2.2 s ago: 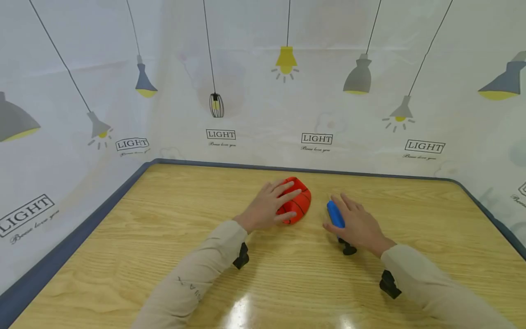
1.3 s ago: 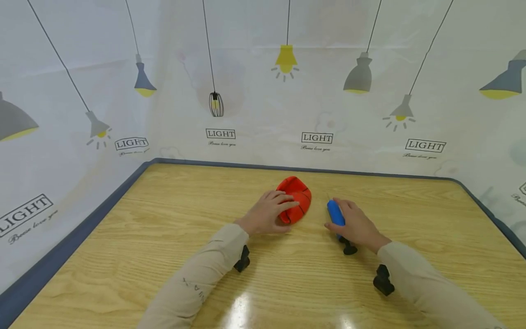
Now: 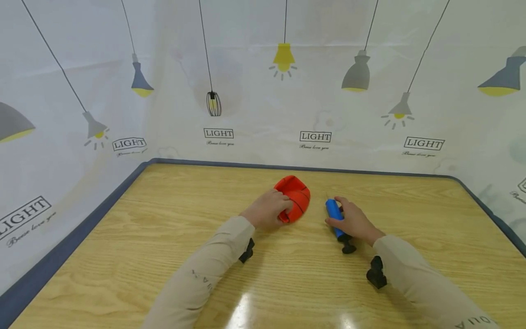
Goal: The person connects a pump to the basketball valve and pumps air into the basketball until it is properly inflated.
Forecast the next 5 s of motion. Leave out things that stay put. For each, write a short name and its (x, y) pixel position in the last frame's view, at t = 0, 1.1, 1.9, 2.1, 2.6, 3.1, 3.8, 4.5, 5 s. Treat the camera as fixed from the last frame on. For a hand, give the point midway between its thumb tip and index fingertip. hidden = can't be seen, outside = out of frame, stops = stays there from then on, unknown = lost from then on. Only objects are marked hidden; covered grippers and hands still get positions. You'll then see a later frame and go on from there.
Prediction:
blue hand pump with black plunger: (337, 222) (338, 224) (339, 222) (339, 221) (338, 221) (337, 223) (336, 228) (336, 232) (337, 233)
left hand: (284, 214) (286, 201) (285, 199) (286, 200) (284, 202) (289, 202) (292, 203) (290, 204) (288, 197)
right hand: (328, 206) (330, 210) (332, 207) (331, 206) (330, 207) (328, 207) (323, 210) (321, 215) (320, 215)

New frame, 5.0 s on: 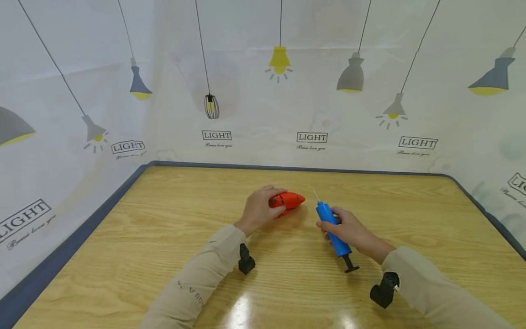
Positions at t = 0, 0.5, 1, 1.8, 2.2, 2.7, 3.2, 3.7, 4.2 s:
deflated red mini basketball: (286, 201) (286, 200) (283, 197) (287, 199) (289, 200) (289, 200) (288, 195) (286, 190) (285, 189)
blue hand pump with black plunger: (334, 231) (331, 234) (331, 236) (326, 239) stops
right hand: (318, 214) (313, 217) (310, 218) (304, 223) (304, 229) (306, 230) (306, 229) (299, 225) (302, 226)

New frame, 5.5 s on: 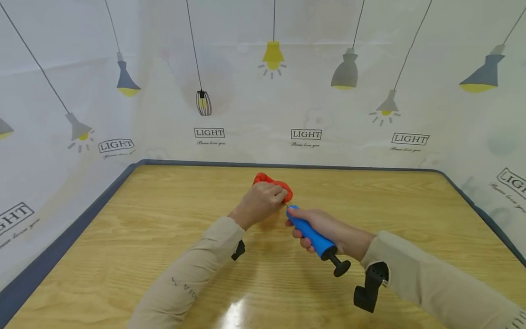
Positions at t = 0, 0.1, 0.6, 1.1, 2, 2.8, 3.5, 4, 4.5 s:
right hand: (286, 215) (288, 212) (287, 208) (292, 213) (292, 208) (294, 213) (293, 214) (293, 214) (296, 209)

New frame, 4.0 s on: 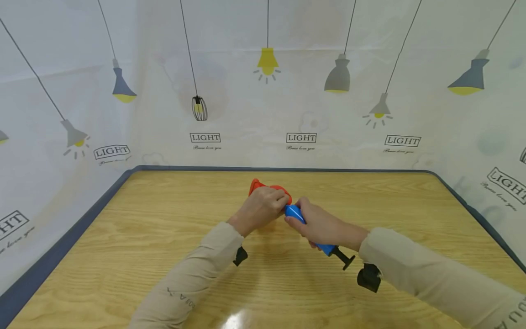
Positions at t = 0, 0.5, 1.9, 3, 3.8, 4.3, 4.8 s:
deflated red mini basketball: (270, 190) (266, 185) (256, 183) (267, 188) (256, 185) (254, 190) (244, 188)
blue hand pump with black plunger: (312, 231) (304, 225) (294, 220) (299, 216) (297, 212) (296, 216) (288, 208)
left hand: (287, 203) (283, 195) (271, 191) (283, 193) (297, 206) (297, 213) (291, 203)
right hand: (289, 215) (292, 211) (297, 220) (301, 216) (297, 213) (299, 214) (307, 216)

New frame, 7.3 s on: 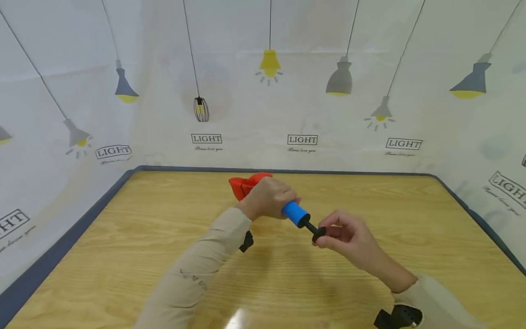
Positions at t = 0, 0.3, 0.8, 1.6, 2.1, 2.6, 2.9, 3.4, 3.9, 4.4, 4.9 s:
deflated red mini basketball: (248, 186) (237, 186) (244, 188) (241, 185) (247, 180) (238, 180) (247, 182) (226, 184) (239, 189) (244, 183) (231, 183)
blue hand pump with black plunger: (289, 208) (280, 206) (286, 211) (281, 206) (283, 207) (278, 200) (286, 206) (269, 198) (280, 209) (280, 211) (270, 204)
left hand: (293, 200) (285, 199) (290, 202) (284, 198) (287, 199) (283, 194) (289, 198) (274, 194) (282, 201) (282, 202) (275, 200)
right hand: (319, 232) (332, 248) (313, 233) (307, 231) (311, 233) (331, 247) (314, 230) (326, 246) (308, 234) (304, 234) (320, 250)

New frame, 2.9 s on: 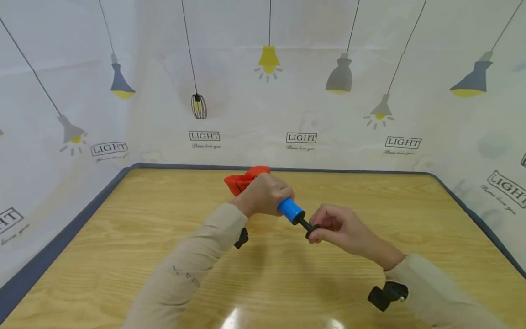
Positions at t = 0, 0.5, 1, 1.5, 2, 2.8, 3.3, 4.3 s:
deflated red mini basketball: (246, 181) (224, 182) (238, 187) (243, 182) (229, 181) (235, 181) (238, 190) (238, 182)
blue hand pump with black plunger: (285, 205) (268, 197) (279, 208) (279, 209) (268, 203) (272, 206) (278, 210) (274, 203)
left hand: (288, 197) (273, 192) (280, 200) (281, 201) (273, 198) (278, 200) (281, 203) (279, 198)
right hand: (313, 230) (326, 246) (307, 233) (303, 233) (320, 249) (319, 258) (307, 236) (323, 253)

